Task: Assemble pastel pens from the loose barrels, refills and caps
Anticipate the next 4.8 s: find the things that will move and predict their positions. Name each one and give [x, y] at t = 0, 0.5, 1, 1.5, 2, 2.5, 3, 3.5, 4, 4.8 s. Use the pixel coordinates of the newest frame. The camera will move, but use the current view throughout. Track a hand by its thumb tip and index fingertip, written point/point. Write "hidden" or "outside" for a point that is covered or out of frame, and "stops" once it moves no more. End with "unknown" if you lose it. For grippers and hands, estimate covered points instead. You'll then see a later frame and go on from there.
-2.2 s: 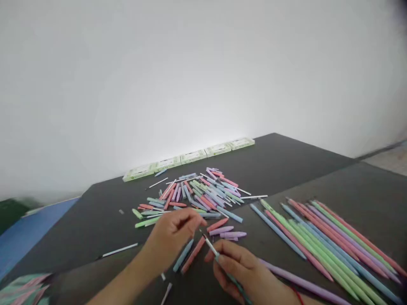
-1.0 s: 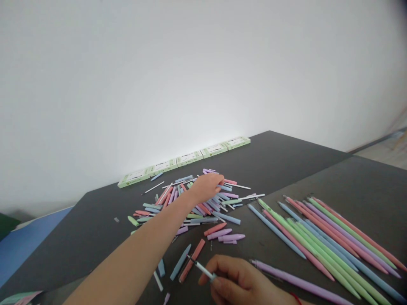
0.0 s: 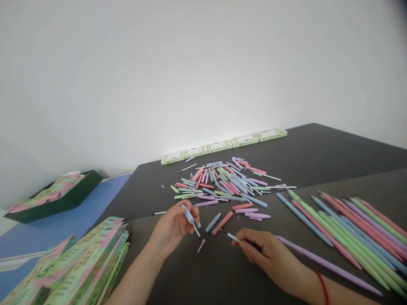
blue tapered pen barrel: [188, 215] outside [199, 217] [204, 221] [209, 225] [214, 229] [199, 215] [213, 223] [207, 219] [227, 229]
left hand: [191, 210]/[191, 213] outside [216, 216]/[209, 223] [218, 218]/[213, 225] [218, 216]/[215, 223] [227, 221]/[223, 227] [190, 205]/[194, 204] [205, 210]/[212, 215] [201, 208]/[205, 214] [224, 222]/[229, 226]
right hand: [238, 243]/[238, 256] [238, 248]/[237, 259] [237, 242]/[238, 255] [238, 239]/[237, 250] [239, 239]/[240, 251] [239, 239]/[239, 249] [237, 243]/[239, 256] [238, 246]/[237, 248] [238, 246]/[238, 250] [238, 242]/[231, 231]

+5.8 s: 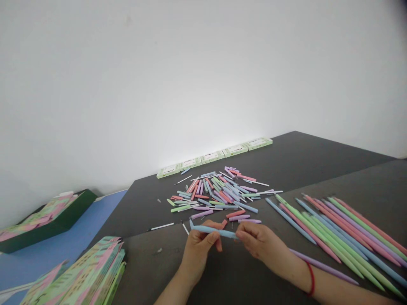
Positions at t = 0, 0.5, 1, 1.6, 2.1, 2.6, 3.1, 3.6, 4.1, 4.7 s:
blue pen body with refill: [236, 236] [237, 237] [237, 239] [237, 242] [239, 249] [239, 253] [242, 248] [237, 239] [240, 222] [248, 230]
blue tapered pen barrel: [206, 230] [207, 234] [205, 234] [208, 238] [210, 241] [213, 249] [214, 245] [212, 241] [220, 223] [249, 266]
left hand: [220, 231]/[222, 229] [220, 237]/[224, 229] [221, 237]/[225, 228] [225, 243]/[230, 233] [226, 242]/[230, 229] [230, 250]/[235, 235] [230, 246]/[236, 233] [228, 239]/[234, 226] [234, 244]/[233, 221] [218, 234]/[224, 222]

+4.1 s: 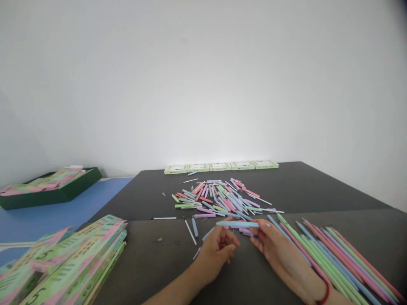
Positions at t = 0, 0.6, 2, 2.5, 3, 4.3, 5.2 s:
blue pen body with refill: [248, 225] [255, 231] hidden hidden [289, 252] stops
blue tapered pen barrel: [227, 224] [250, 266] hidden hidden [317, 283] stops
purple tapered pen barrel: hidden hidden [250, 232] [250, 233] [233, 249] [236, 258] [231, 255]
left hand: [235, 247]/[236, 226] [221, 235]/[228, 225] [222, 233]/[229, 231] [223, 233]/[230, 233] [235, 241]/[236, 239] [240, 261]/[241, 270] [233, 261]/[238, 263]
right hand: [258, 221]/[255, 226] [251, 208]/[252, 209] [283, 258]/[263, 238] [260, 232]/[252, 232] [236, 254]/[236, 262] [248, 232]/[245, 237] [208, 219]/[210, 215]

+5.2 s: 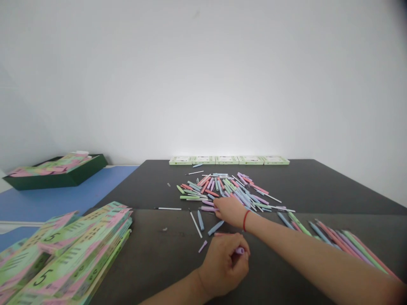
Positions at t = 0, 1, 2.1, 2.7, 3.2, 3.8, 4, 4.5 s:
purple tapered pen barrel: [239, 251] [242, 247] [246, 255] [229, 234] [237, 252] [239, 244] hidden hidden
purple pen barrel with clip: [209, 208] [250, 243] [258, 248] [261, 239] [260, 228] [258, 254] [256, 261] [259, 268]
left hand: [241, 257]/[247, 260] [251, 251]/[258, 248] [256, 261]/[263, 257] [229, 224]/[233, 229] [236, 256]/[242, 259] [258, 264]/[267, 250] [258, 263]/[267, 259] [257, 278]/[260, 273]
right hand: [214, 212]/[215, 209] [288, 231]/[275, 237] [262, 256]/[252, 236] [254, 237]/[248, 245] [252, 233]/[252, 240] [248, 262]/[240, 255] [249, 255]/[241, 254] [271, 257]/[266, 265]

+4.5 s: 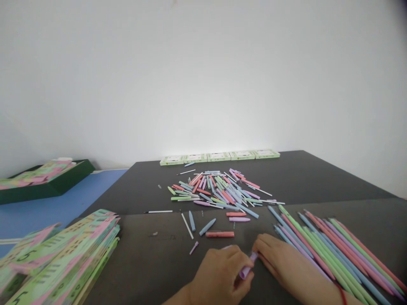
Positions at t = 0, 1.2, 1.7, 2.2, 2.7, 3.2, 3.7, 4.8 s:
purple tapered pen barrel: hidden [222, 253] hidden hidden hidden hidden hidden [228, 241]
purple pen barrel with clip: [248, 266] [249, 256] stops
white pen refill: [275, 202] [261, 199] [234, 254] [247, 257] [244, 248] [239, 243] [239, 243] [245, 240]
left hand: [247, 275]/[250, 270] [208, 228]/[210, 229] [237, 244]/[238, 258] [241, 267]/[241, 282] [240, 259]/[238, 271] [236, 249]/[230, 264] [238, 249]/[234, 267] [223, 245]/[226, 246]
right hand: [262, 252]/[257, 260] [262, 195]/[262, 197] [238, 223]/[238, 229] [262, 201]/[261, 196] [251, 200]/[253, 204] [244, 215]/[250, 222] [238, 229]/[243, 232] [252, 245]/[250, 247]

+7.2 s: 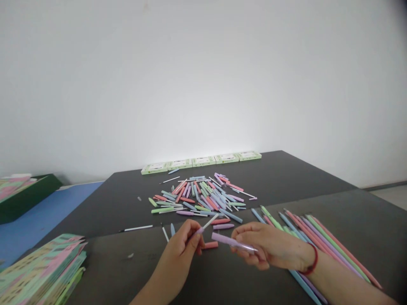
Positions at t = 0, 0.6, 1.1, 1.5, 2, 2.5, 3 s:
purple tapered pen barrel: [198, 234] [197, 234] [202, 240] [206, 242] [207, 234] [207, 256] [210, 261]
purple pen barrel with clip: [230, 241] [231, 225] [226, 233] [227, 237] [235, 223] [273, 248] [261, 248]
white pen refill: [208, 224] [209, 229] [211, 237] [212, 240] [214, 233] [230, 252] [235, 257]
left hand: [201, 230]/[203, 240] [197, 235]/[200, 240] [200, 241]/[205, 244] [203, 244]/[208, 246] [201, 247]/[204, 246] [213, 269]/[218, 260] [214, 271]/[219, 265]
right hand: [234, 239]/[236, 249] [237, 216]/[236, 224] [232, 226]/[229, 232] [232, 229]/[228, 236] [244, 215]/[243, 226] [266, 232]/[275, 237] [265, 231]/[266, 240]

